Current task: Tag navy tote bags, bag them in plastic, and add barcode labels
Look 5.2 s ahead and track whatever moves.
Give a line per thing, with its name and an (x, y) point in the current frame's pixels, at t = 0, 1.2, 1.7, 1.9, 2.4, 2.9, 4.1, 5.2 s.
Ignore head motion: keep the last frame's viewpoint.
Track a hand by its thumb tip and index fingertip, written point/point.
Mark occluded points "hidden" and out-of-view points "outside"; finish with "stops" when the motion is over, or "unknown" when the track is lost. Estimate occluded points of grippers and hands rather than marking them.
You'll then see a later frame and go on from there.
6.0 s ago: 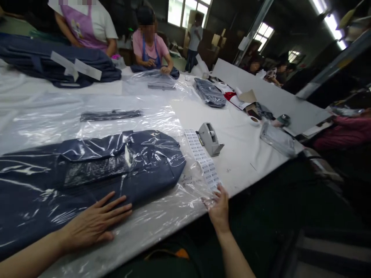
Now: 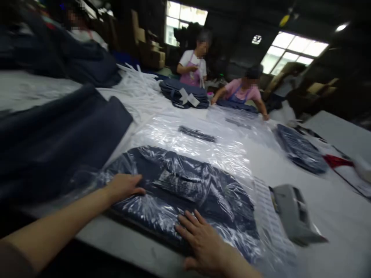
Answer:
navy tote bag: (177, 199) (177, 199) (177, 199) (177, 199) (177, 199) (177, 199) hidden (165, 192)
clear plastic bag: (177, 205) (212, 189) (212, 189) (212, 189) (174, 199) (181, 197) hidden (165, 193)
piece of clear tape: hidden hidden (315, 241) (323, 249) (159, 177) (149, 175) hidden hidden
right hand: (184, 277)/(175, 225) (325, 223)/(322, 221) (315, 244)/(323, 257) (322, 247)/(336, 261) (157, 178)/(168, 181) (147, 178)/(156, 173) unknown

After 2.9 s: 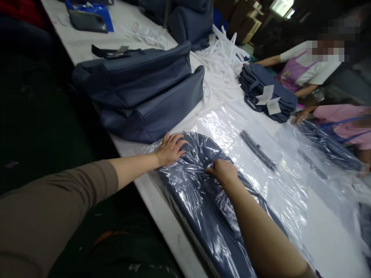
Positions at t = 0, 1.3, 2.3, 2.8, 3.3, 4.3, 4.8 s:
navy tote bag: (217, 205) hidden (200, 186) stops
clear plastic bag: (214, 205) hidden (198, 186) stops
left hand: (184, 150)/(187, 142) (263, 205)/(246, 179) (208, 179)/(216, 145) unknown

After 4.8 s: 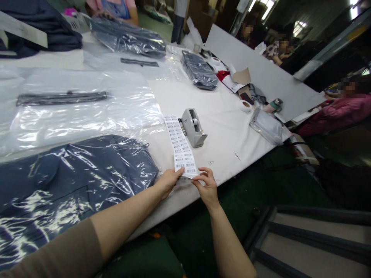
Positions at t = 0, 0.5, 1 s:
sheet of barcode labels: (181, 148) (177, 149) (115, 174)
small barcode label: (194, 179) (205, 175) (1, 195)
left hand: (188, 168)/(189, 171) (188, 177)/(188, 172) (3, 274)/(21, 262)
right hand: (193, 180)/(194, 179) (208, 176)/(209, 174) outside/(27, 169)

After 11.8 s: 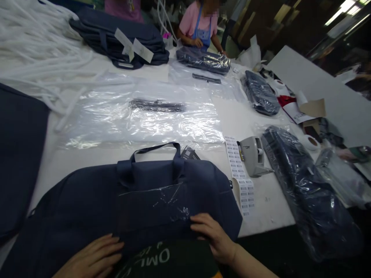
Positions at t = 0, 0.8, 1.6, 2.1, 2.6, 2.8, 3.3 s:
left hand: (113, 257)/(129, 250) (168, 210)/(174, 198) (169, 211)/(173, 200) (169, 211)/(172, 201) (169, 202)/(170, 203) stops
right hand: (198, 237)/(190, 225) (181, 215)/(183, 198) (181, 210)/(181, 202) (183, 210)/(182, 211) (184, 199)/(182, 197) (180, 207)/(182, 204) (182, 203)/(182, 201)

